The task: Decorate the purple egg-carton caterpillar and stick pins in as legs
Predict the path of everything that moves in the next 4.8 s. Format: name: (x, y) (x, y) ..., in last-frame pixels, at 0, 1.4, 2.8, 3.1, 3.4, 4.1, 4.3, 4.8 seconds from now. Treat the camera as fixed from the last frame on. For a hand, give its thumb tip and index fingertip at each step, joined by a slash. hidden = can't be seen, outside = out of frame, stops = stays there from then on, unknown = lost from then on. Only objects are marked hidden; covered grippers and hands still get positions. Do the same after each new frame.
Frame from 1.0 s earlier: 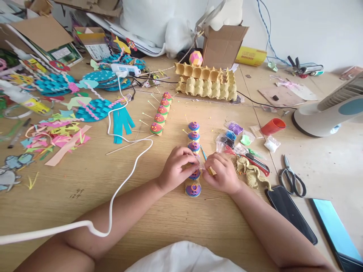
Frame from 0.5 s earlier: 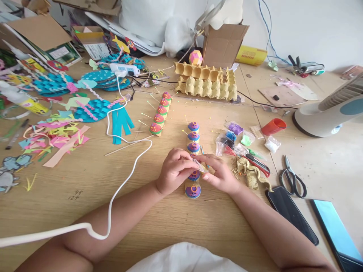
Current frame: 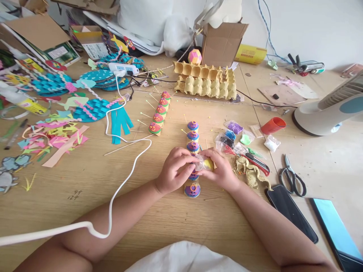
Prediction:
small clear bag of yellow clay: (205, 163) (198, 164) (216, 159) (212, 157) hidden hidden hidden hidden
left hand: (194, 164)/(198, 162) (193, 162)/(196, 163) (188, 155)/(188, 148) (189, 154)/(186, 153) (190, 154)/(190, 153) (189, 153)/(194, 156) stops
right hand: (195, 175)/(197, 156) (197, 170)/(193, 149) (209, 154)/(209, 160) (210, 151)/(211, 146) (209, 159)/(201, 158) (205, 161)/(200, 158) stops

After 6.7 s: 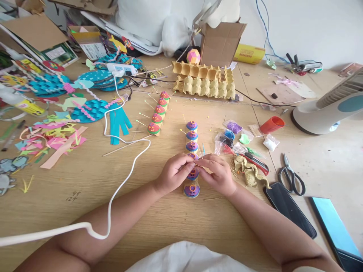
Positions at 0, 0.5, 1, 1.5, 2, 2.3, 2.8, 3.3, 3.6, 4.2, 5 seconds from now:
left hand: (194, 164)/(197, 166) (196, 165)/(198, 166) (188, 155)/(192, 157) (189, 155)/(190, 159) (190, 155)/(193, 155) (192, 159)/(193, 160) (193, 162)/(191, 164) (189, 158)/(192, 159) (191, 158)/(191, 160) (189, 158)/(191, 160) (188, 156)/(191, 160)
right hand: (197, 167)/(193, 164) (198, 166)/(195, 165) (201, 161)/(199, 161) (198, 173)/(195, 174) (202, 173)/(198, 174) (201, 174)/(199, 178) (200, 174)/(202, 180) (207, 165)/(206, 171) stops

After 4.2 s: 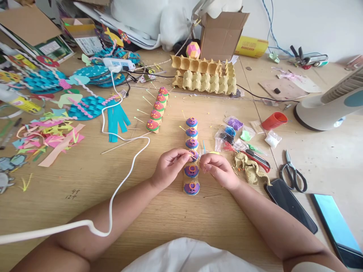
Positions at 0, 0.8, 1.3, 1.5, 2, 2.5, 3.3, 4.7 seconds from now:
thin wooden pin with yellow tip: (196, 156) (195, 156) (194, 155) (195, 157) (195, 155) (193, 159) (188, 152) (182, 141)
left hand: (189, 156)/(191, 157) (187, 154)/(191, 157) (187, 152)/(192, 155) (190, 155)/(192, 159) (188, 154)/(193, 157) (196, 162)/(196, 161) (188, 151)/(188, 153) (182, 140)/(180, 141)
right hand: (204, 164)/(204, 171) (205, 163)/(205, 169) (207, 160)/(207, 167) (207, 161)/(206, 167) (206, 161)/(206, 167) (205, 162)/(203, 168) (208, 156)/(205, 159) (198, 150)/(195, 150)

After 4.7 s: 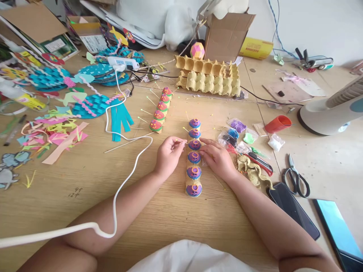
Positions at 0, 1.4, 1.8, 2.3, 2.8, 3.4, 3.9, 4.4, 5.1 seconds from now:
left hand: (185, 142)/(183, 142) (186, 143)/(183, 144) (186, 144)/(184, 145) (186, 144)/(184, 145) (186, 144)/(184, 145) (187, 145)/(184, 147) (187, 146)/(186, 148) stops
right hand: (201, 151)/(198, 152) (200, 154)/(200, 156) (202, 154)/(199, 155) (199, 155)/(201, 158) stops

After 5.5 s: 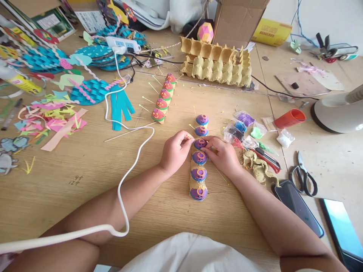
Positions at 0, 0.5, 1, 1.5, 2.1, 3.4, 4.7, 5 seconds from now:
left hand: (192, 139)/(191, 142) (193, 139)/(191, 142) (193, 140)/(193, 143) (193, 138)/(192, 139) (193, 141)/(191, 135) (190, 132)/(194, 127) (183, 133)/(180, 130) (195, 150)/(195, 144)
right hand: (202, 148)/(206, 152) (202, 148)/(206, 152) (202, 148)/(206, 151) (203, 148)/(207, 151) (203, 148)/(207, 151) (203, 148)/(206, 151) (210, 144)/(213, 148) (220, 140)/(222, 143)

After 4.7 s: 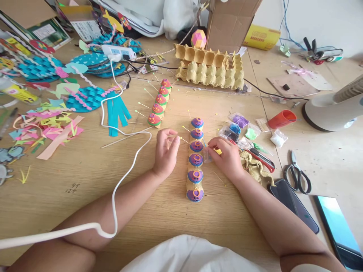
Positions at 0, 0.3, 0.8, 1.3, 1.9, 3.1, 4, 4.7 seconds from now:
thin wooden pin: (218, 176) (218, 176) (218, 176) (218, 177) (218, 175) (219, 151) (205, 157) (215, 160)
left hand: (178, 137)/(175, 134) (190, 153)/(190, 147) (192, 154)/(193, 147) (193, 156)/(194, 149) (197, 160)/(199, 156) (189, 153)/(190, 154) stops
right hand: (206, 146)/(208, 150) (215, 142)/(217, 145) (215, 163)/(224, 170) (221, 172)/(223, 179) (224, 169)/(223, 175) (224, 142)/(219, 151) (210, 156)/(210, 160) (223, 165)/(223, 171)

